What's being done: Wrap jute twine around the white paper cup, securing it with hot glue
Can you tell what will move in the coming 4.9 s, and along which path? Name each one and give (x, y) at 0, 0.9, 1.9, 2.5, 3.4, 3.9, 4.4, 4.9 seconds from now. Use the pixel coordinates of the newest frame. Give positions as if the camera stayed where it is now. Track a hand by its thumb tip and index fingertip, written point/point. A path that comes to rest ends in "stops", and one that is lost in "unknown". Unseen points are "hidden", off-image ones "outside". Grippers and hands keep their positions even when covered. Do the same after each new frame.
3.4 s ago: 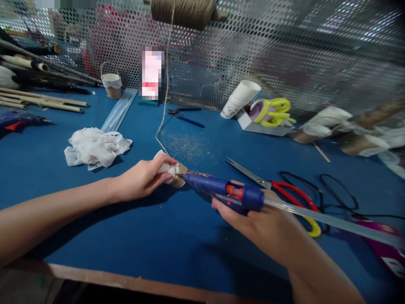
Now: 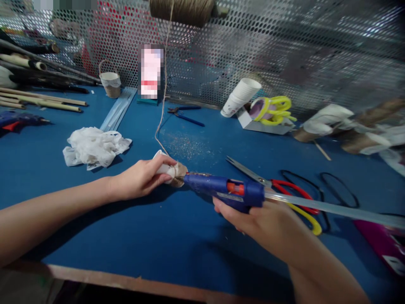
white paper cup partly wrapped in twine: (172, 171) (173, 174) (173, 174) (176, 178) (174, 187) (177, 190) (178, 195) (179, 194)
blue hot glue gun: (227, 189) hidden (235, 137) (232, 139) (229, 143) stops
strand of jute twine: (161, 122) (161, 122) (161, 122) (161, 122) (174, 115) (179, 121) (177, 122) (172, 120)
left hand: (170, 175)/(175, 165) (169, 181)/(176, 173) (169, 183)/(176, 173) (171, 188)/(180, 179) (174, 180)/(176, 166) (173, 189)/(180, 172) (173, 194)/(182, 176) (170, 198)/(181, 181)

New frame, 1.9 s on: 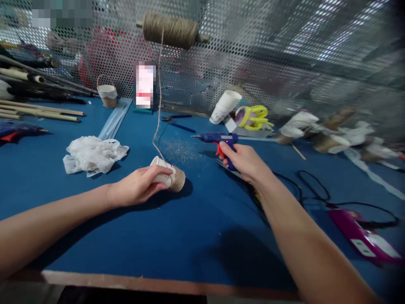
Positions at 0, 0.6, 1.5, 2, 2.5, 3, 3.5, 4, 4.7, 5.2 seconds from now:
white paper cup partly wrapped in twine: (170, 177) (172, 180) (171, 188) (174, 191) (175, 194) (176, 194) (176, 191) (170, 170) (168, 176) (167, 177)
strand of jute twine: (158, 125) (158, 125) (169, 125) (174, 129) (171, 130) (167, 128) (163, 126) (156, 122) stops
left hand: (166, 184)/(172, 175) (169, 189)/(176, 180) (170, 181)/(172, 170) (171, 190)/(176, 174) (170, 194)/(178, 178) (168, 198)/(177, 182) (168, 194)/(177, 179) (165, 177)/(169, 158) (163, 170)/(168, 167) (164, 168)/(171, 167)
right hand: (217, 143)/(220, 156) (188, 142)/(188, 153) (192, 147)/(190, 153) (186, 151)/(186, 158) (180, 157)/(180, 164) (176, 161)/(176, 169) (172, 165)/(173, 173) (180, 171)/(178, 162) (173, 187)/(173, 165) (172, 189)/(171, 167)

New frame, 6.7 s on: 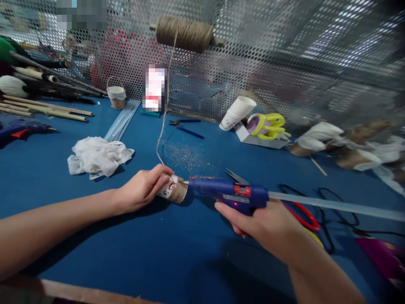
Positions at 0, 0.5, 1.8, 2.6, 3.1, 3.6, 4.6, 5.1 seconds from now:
blue hot glue gun: (229, 192) (226, 200) (227, 194) (227, 199) (227, 200) (228, 196) (226, 191) (229, 196)
left hand: (167, 177)/(171, 177) (168, 175)/(172, 176) (171, 181)/(172, 179) (171, 185)/(172, 180) (171, 185)/(172, 180) (172, 190)/(173, 181) (173, 195)/(174, 183) (172, 191)/(173, 181)
right hand: (215, 203)/(233, 222) (219, 209)/(218, 221) (234, 205)/(213, 211) (220, 208)/(218, 220) (221, 207)/(217, 217) (224, 209)/(219, 217) (216, 208)/(236, 226) (223, 211)/(224, 224)

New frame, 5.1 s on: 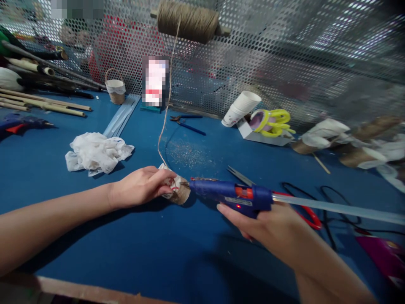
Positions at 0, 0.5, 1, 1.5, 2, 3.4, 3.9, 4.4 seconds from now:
white paper cup partly wrapped in twine: (175, 187) (174, 187) (174, 188) (175, 188) (175, 188) (174, 188) (176, 196) (178, 199)
blue hot glue gun: (232, 195) (233, 201) (232, 200) (229, 189) (223, 183) (234, 152) stops
strand of jute twine: (164, 126) (164, 126) (164, 126) (164, 126) (164, 126) (166, 125) (176, 125) (174, 126)
right hand: (225, 209)/(226, 222) (220, 211)/(227, 228) (221, 212)/(222, 223) (216, 200)/(230, 216) (210, 193)/(229, 208) (176, 156)/(175, 158) (193, 160)/(193, 160) (188, 163)/(188, 163)

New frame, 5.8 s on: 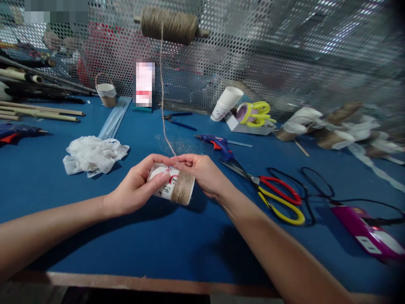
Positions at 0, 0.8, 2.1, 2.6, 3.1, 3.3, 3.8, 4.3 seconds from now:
white paper cup partly wrapped in twine: (173, 184) (168, 175) (166, 178) (168, 180) stops
blue hot glue gun: (218, 144) (218, 144) (216, 140) (228, 170) (215, 177) (217, 180) stops
left hand: (169, 173)/(173, 166) (165, 166)/(173, 157) (162, 167)/(166, 168) (162, 171)/(166, 169) stops
right hand: (170, 162)/(170, 162) (177, 186)/(177, 165) (220, 150)/(220, 147) (212, 180)/(214, 185) (206, 189)/(232, 211) (208, 193)/(237, 218) (206, 193)/(232, 212) (216, 200)/(207, 207)

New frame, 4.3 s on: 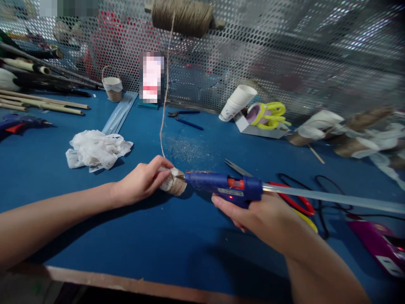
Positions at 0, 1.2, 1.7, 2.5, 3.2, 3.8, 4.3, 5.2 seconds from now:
blue hot glue gun: (227, 186) (224, 192) (227, 184) (224, 180) (223, 192) (227, 182) (223, 177) (226, 136)
right hand: (223, 205)/(212, 212) (226, 201)/(211, 208) (232, 196)/(210, 200) (220, 195)/(209, 199) (225, 204)/(211, 209) (222, 197)/(212, 203) (209, 189)/(236, 211) (227, 140)/(229, 149)

